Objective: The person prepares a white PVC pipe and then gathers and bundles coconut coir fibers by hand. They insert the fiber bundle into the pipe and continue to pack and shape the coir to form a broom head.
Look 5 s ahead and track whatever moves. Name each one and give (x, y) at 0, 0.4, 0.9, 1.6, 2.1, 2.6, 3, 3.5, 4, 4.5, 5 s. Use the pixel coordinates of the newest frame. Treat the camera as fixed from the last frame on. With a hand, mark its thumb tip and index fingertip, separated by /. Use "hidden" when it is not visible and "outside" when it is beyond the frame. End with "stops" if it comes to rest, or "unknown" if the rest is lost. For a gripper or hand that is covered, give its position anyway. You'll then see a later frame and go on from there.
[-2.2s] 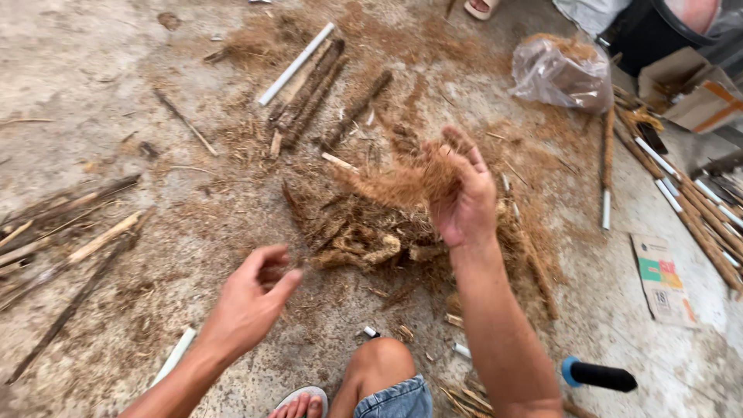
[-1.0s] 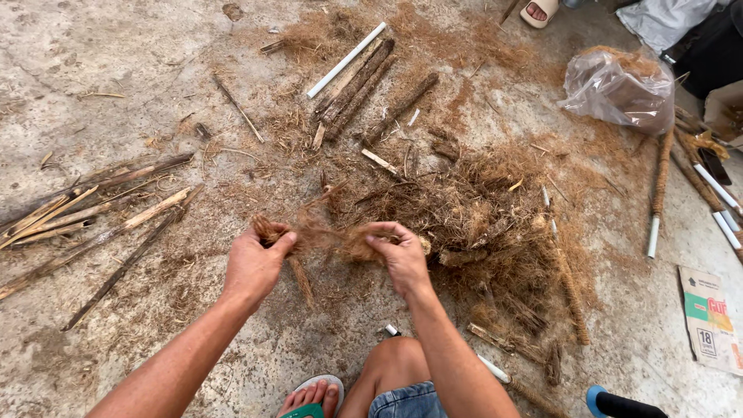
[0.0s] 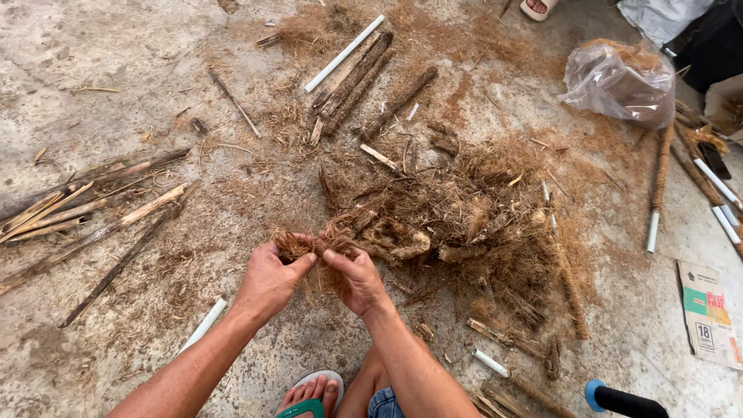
long white PVC pipe: (204, 324) (204, 324) (204, 324) (204, 324) (159, 338) (139, 328) (160, 329) stops
tuft of fine coir fiber: (337, 253) (333, 267) (343, 265) (324, 262) (281, 280) (271, 299) (270, 295) (290, 287) (290, 274) (280, 263) (290, 251)
coarse dark coconut husk piece: (302, 244) (299, 248) (326, 245) (395, 202) stops
left hand: (312, 255)/(312, 249) (301, 252)/(303, 245) (317, 262)/(310, 244) (258, 311)/(255, 304) (192, 349)/(179, 334) (155, 351)/(149, 354) (203, 323)/(189, 312) (242, 285)/(251, 280) (272, 291)/(271, 290) (262, 296)/(265, 290) (259, 251)/(244, 227)
right hand: (331, 255)/(324, 238) (339, 248)/(330, 245) (341, 249)/(339, 248) (308, 264)/(315, 258) (271, 287)/(281, 284) (262, 298)/(267, 298) (266, 277)/(264, 274) (293, 265)/(285, 264) (319, 241)/(302, 254) (284, 262)/(286, 236) (296, 248)/(292, 225)

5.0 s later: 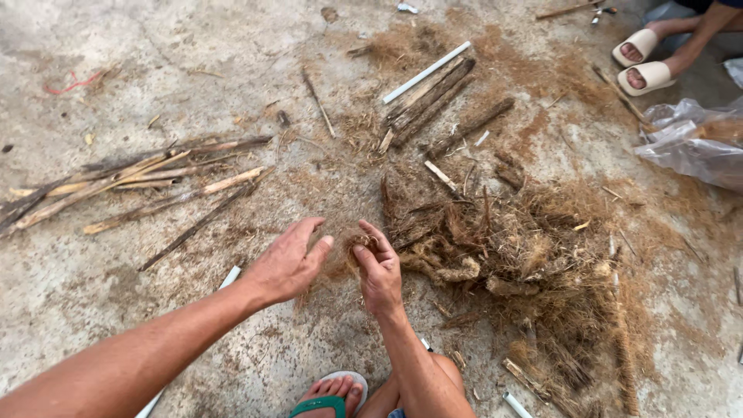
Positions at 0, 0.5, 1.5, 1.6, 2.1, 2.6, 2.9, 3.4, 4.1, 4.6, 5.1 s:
tuft of fine coir fiber: (354, 247) (358, 210) (352, 231) (346, 233) (361, 232) (344, 241) (350, 237) (360, 232) (373, 224) (339, 252) (356, 243)
left hand: (332, 240)/(320, 216) (365, 215)/(370, 201) (357, 236)/(354, 220) (354, 237)/(343, 216) (365, 236)/(348, 215) (334, 204)/(332, 187) (388, 234)/(381, 202) (350, 200)/(339, 181) (370, 227)/(373, 216) (324, 197)/(317, 177) (412, 272)/(408, 245)
right hand: (360, 246)/(360, 224) (371, 212)/(367, 196) (411, 216)/(411, 213) (440, 210)/(443, 206) (365, 241)/(367, 224) (358, 253)/(344, 226) (422, 236)/(391, 209) (388, 257)/(361, 220) (421, 208)/(394, 191) (348, 250)/(336, 228) (457, 234)/(428, 208)

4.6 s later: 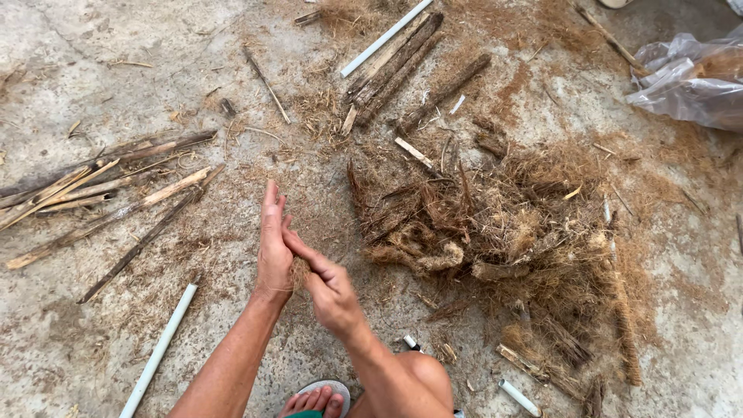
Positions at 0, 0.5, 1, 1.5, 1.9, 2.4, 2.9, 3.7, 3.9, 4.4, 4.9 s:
tuft of fine coir fiber: (297, 267) (318, 252) (336, 239) (354, 242) (367, 245) (303, 256) (388, 252) (361, 242) (355, 239) (337, 232) (311, 244)
left hand: (270, 207)/(265, 180) (384, 278)/(379, 245) (336, 247)/(337, 232) (367, 280)/(362, 228) (361, 257)/(367, 247) (260, 213)/(276, 192) (381, 272)/(385, 248) (344, 252)/(329, 207) (390, 281)/(398, 247) (336, 243)/(331, 225) (302, 226)/(283, 195)
right hand: (305, 267)/(292, 239) (434, 227)/(403, 196) (349, 229)/(339, 215) (414, 240)/(390, 203) (417, 224)/(386, 198) (302, 268)/(290, 241) (428, 232)/(404, 201) (369, 246)/(345, 217) (439, 231)/(413, 197) (354, 241)/(327, 216) (325, 249)/(303, 230)

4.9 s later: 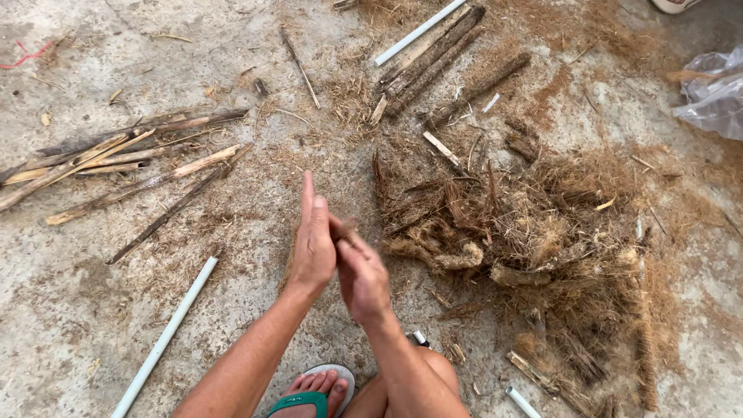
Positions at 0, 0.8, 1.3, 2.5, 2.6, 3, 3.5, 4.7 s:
long white PVC pipe: (166, 337) (166, 337) (208, 275) hidden hidden hidden hidden hidden
rolled coir fiber bundle: (287, 269) (287, 269) (287, 269) (404, 221) (402, 225) (368, 224) (334, 232) (202, 286)
tuft of fine coir fiber: (341, 231) (337, 224) (319, 242) (470, 285) (463, 301) (443, 315) (409, 314) (289, 324)
left hand: (336, 212)/(319, 181) (340, 220)/(342, 206) (211, 288)/(198, 270) (356, 265)/(370, 240) (362, 268)/(375, 243) (354, 270)/(367, 247) (343, 269)/(344, 252) (219, 306)/(201, 251)
right hand: (354, 238)/(334, 217) (334, 240)/(329, 219) (305, 255)/(314, 256) (411, 259)/(426, 236) (405, 262)/(420, 239) (381, 272)/(403, 245) (359, 270)/(367, 249) (232, 296)/(216, 281)

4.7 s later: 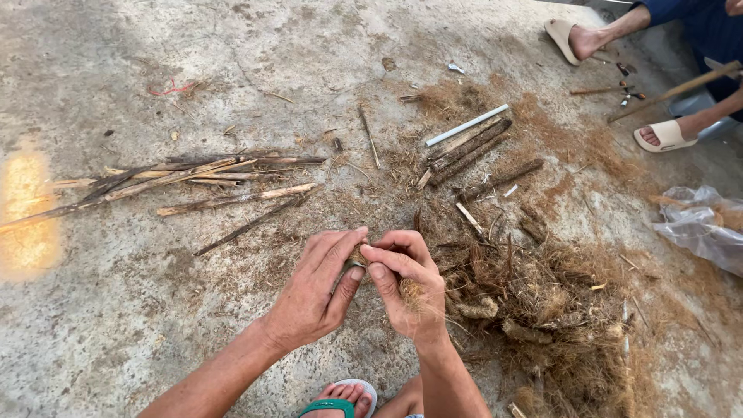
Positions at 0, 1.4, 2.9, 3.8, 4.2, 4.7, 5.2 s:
long white PVC pipe: (354, 266) (305, 227) (296, 233) (287, 236) (307, 231) (311, 223) (314, 228)
rolled coir fiber bundle: (360, 253) (336, 223) (339, 218) (333, 221) (338, 232) (335, 229) (339, 236)
tuft of fine coir fiber: (411, 293) (393, 236) (368, 239) (359, 249) (377, 246) (368, 209) (327, 216)
left hand: (361, 272)/(362, 231) (320, 224)/(335, 205) (320, 227)/(327, 215) (332, 261)/(311, 201) (332, 259)/(333, 225) (331, 249)/(331, 222) (337, 252)/(337, 236)
right hand: (370, 267)/(366, 253) (349, 238)/(353, 221) (333, 237)/(333, 202) (325, 240)/(333, 208) (334, 255)/(337, 218) (392, 235)/(376, 177) (348, 237)/(343, 212)

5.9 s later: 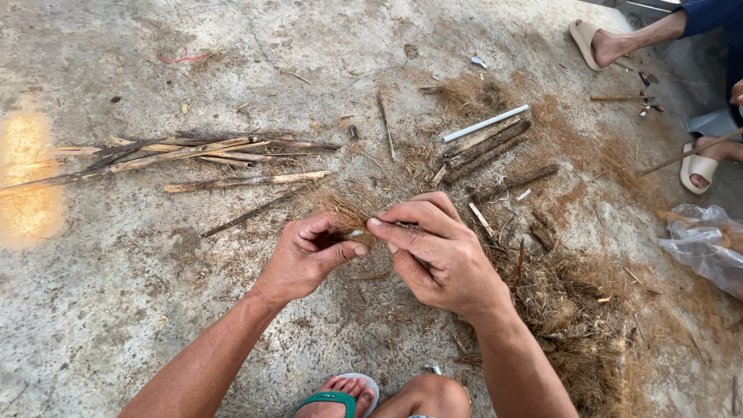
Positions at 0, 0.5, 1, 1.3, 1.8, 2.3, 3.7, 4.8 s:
long white PVC pipe: (352, 235) (358, 244) hidden hidden hidden (305, 256) hidden hidden
rolled coir fiber bundle: (363, 239) hidden hidden hidden (332, 243) (332, 224) stops
tuft of fine coir fiber: (352, 216) (366, 235) (357, 255) (351, 253) (334, 242) (338, 220) (332, 217) (332, 217)
left hand: (362, 251)/(362, 235) (363, 264)/(367, 250) (352, 276)/(365, 262) (342, 270)/(355, 256) (325, 256)/(339, 204) (307, 223)/(297, 159) (351, 231)/(348, 206) (359, 228)/(351, 214)
right hand: (395, 248)/(371, 227) (393, 259)/(372, 243) (377, 288)/(363, 258) (362, 288)/(350, 252) (337, 270)/(336, 227) (333, 240)/(355, 195) (371, 243)/(356, 221) (337, 234)/(329, 202)

